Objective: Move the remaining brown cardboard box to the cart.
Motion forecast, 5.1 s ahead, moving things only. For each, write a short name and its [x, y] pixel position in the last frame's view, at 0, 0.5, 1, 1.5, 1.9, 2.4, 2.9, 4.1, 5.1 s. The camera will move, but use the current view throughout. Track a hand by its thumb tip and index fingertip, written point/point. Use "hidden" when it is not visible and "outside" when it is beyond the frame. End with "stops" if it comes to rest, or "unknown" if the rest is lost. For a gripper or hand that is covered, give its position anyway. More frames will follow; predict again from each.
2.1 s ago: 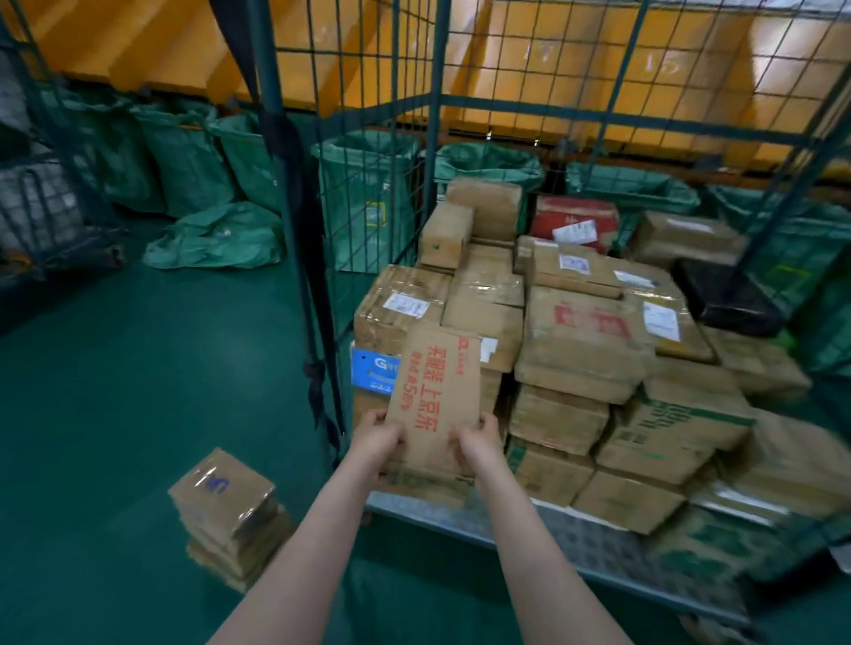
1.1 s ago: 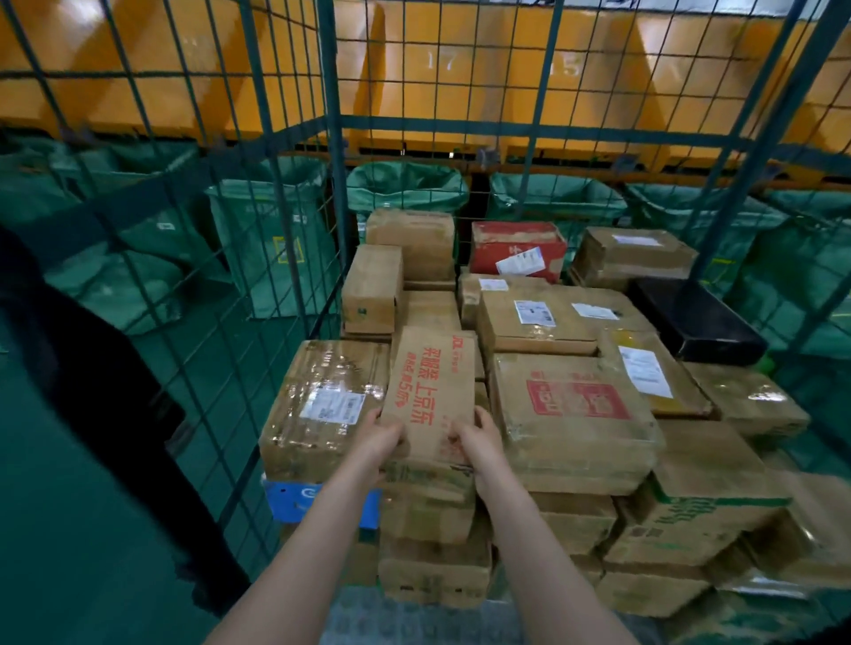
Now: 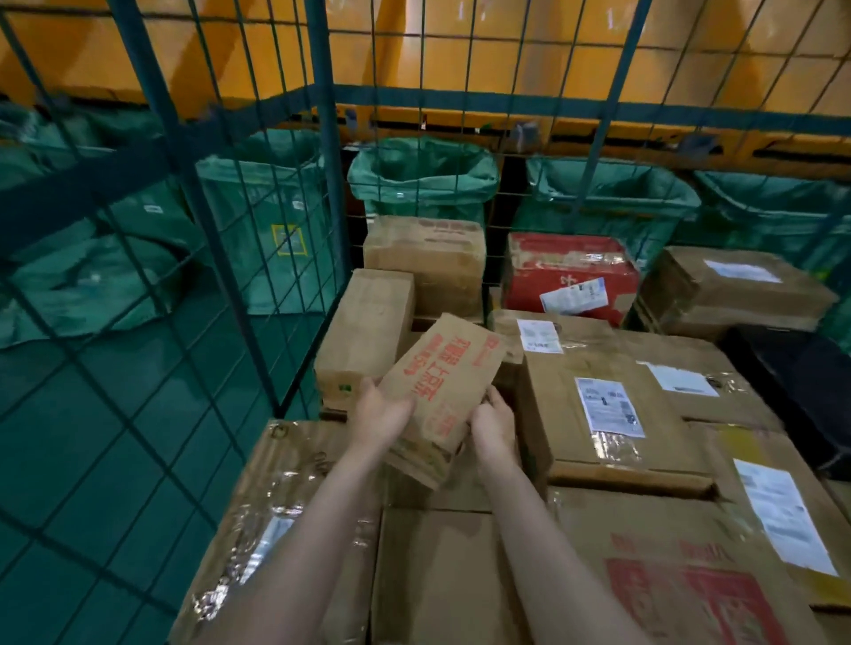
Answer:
long cardboard box with red print: [439, 390] [432, 352] [437, 333] [441, 341] [441, 341] [441, 348] stops
left hand: [408, 394]/[382, 380] [404, 375]/[385, 365] [431, 375]/[403, 347] [419, 381]/[410, 357] [456, 393]/[443, 376] [444, 532]/[431, 504] outside outside outside
right hand: [474, 402]/[475, 381] [470, 351]/[480, 331] [440, 377]/[451, 334] [461, 396]/[465, 347] [464, 402]/[470, 381] [496, 533]/[476, 505] outside outside outside

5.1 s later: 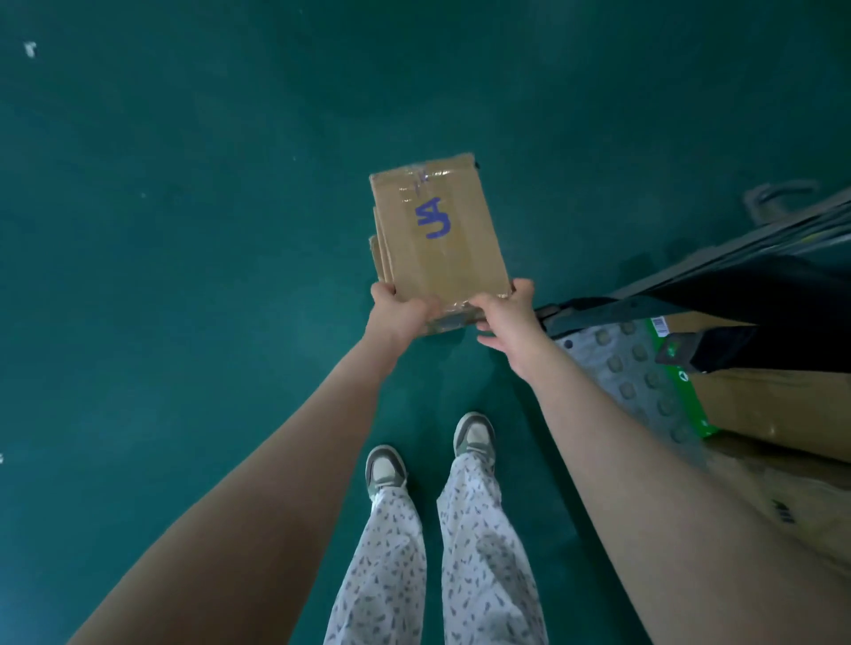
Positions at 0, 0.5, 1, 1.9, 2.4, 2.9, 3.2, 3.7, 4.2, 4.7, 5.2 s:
cardboard box with blue UA lettering: [436, 237] [428, 206] [417, 138] outside outside hidden hidden hidden hidden hidden hidden
left hand: [434, 302]/[402, 288] [383, 261]/[343, 222] [236, 231]/[175, 104] unknown
right hand: [473, 298]/[495, 287] [505, 260]/[516, 272] [577, 242]/[570, 277] outside unknown

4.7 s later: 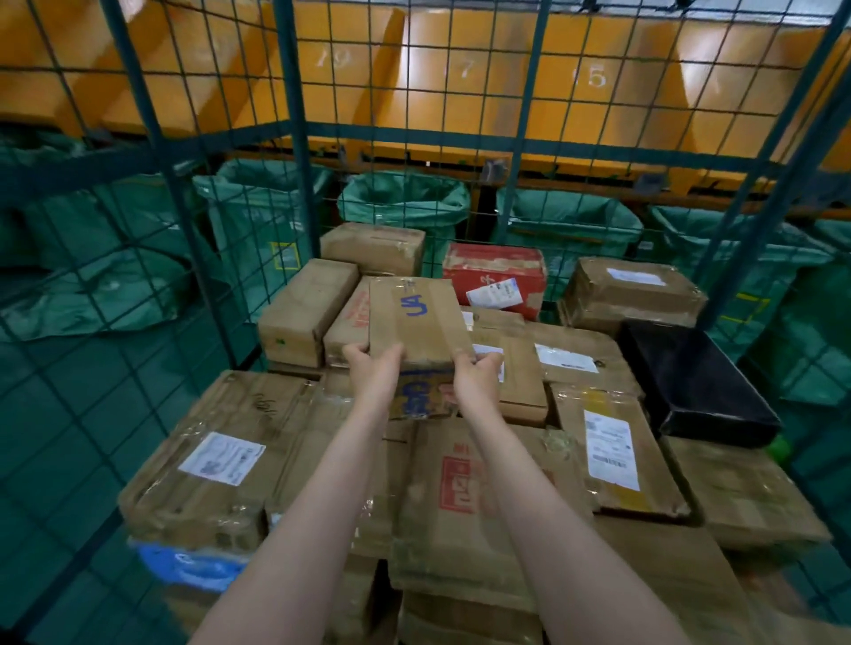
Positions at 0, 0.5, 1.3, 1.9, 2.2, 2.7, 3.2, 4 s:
cardboard box with blue UA lettering: [416, 340] [327, 342] [224, 378] [221, 379] [229, 381] stops
left hand: [399, 345]/[373, 345] [289, 336]/[269, 340] [181, 385]/[151, 402] [193, 386]/[200, 401] [197, 417]/[209, 419] [48, 590]/[56, 595] outside outside
right hand: [455, 348]/[466, 359] [351, 348]/[360, 354] [205, 396]/[229, 396] [231, 401]/[249, 401] [235, 421]/[244, 419] [118, 565]/[115, 573] outside outside

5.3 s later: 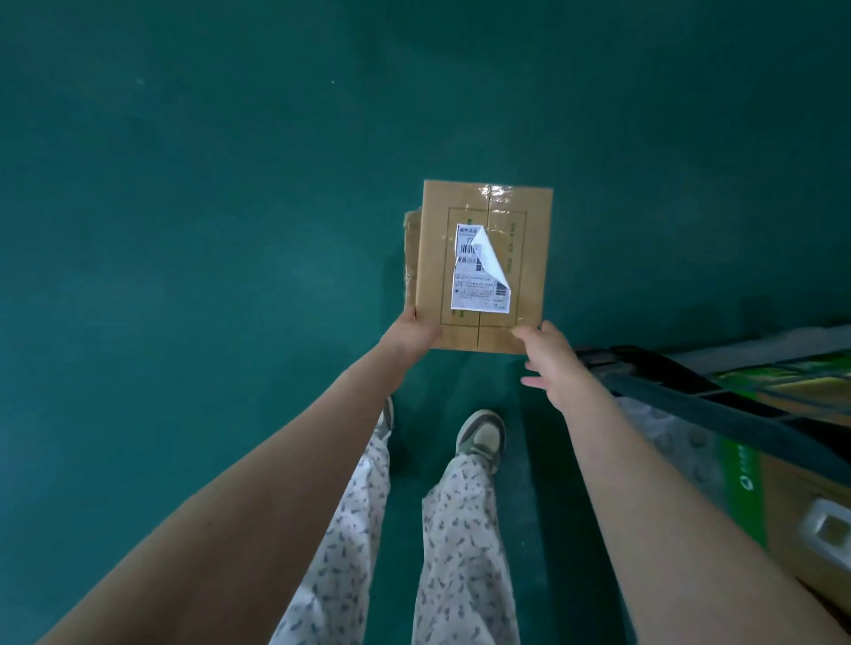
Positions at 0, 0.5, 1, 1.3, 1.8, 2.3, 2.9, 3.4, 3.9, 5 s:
cardboard box with green print and peeling white label: [483, 266] [480, 221] hidden hidden hidden hidden hidden hidden hidden hidden
left hand: [435, 329]/[427, 311] [425, 294]/[394, 268] unknown
right hand: [515, 328]/[536, 320] [542, 297]/[556, 291] unknown

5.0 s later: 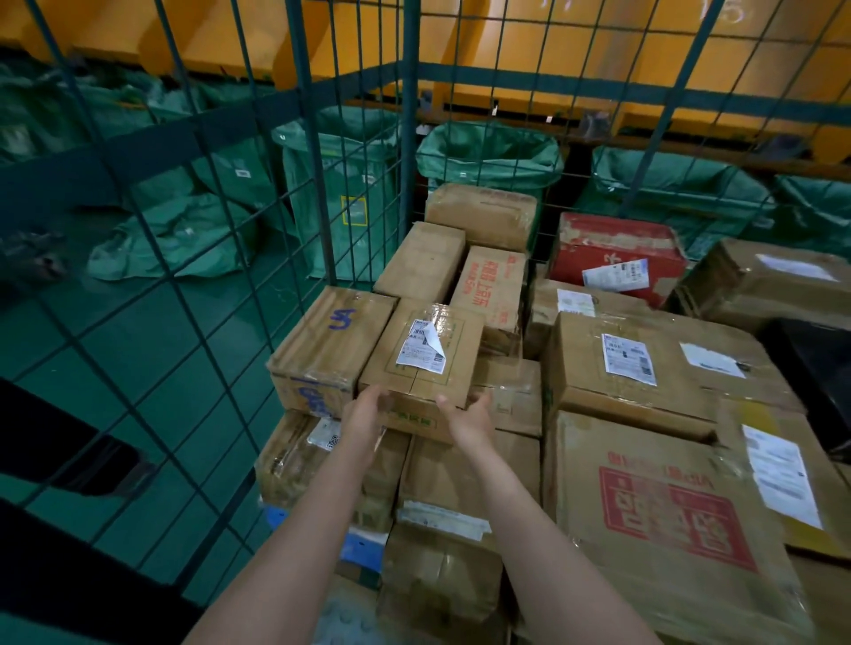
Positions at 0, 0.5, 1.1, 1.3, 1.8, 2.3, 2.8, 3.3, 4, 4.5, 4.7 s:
left hand: [387, 394]/[393, 396] [387, 375]/[386, 382] [379, 403]/[383, 406] [346, 446]/[349, 453] [174, 643]/outside outside outside outside outside outside outside
right hand: [439, 394]/[471, 395] [448, 405]/[460, 396] [437, 405]/[433, 397] [393, 440]/[379, 434] [193, 617]/outside outside outside outside outside outside outside

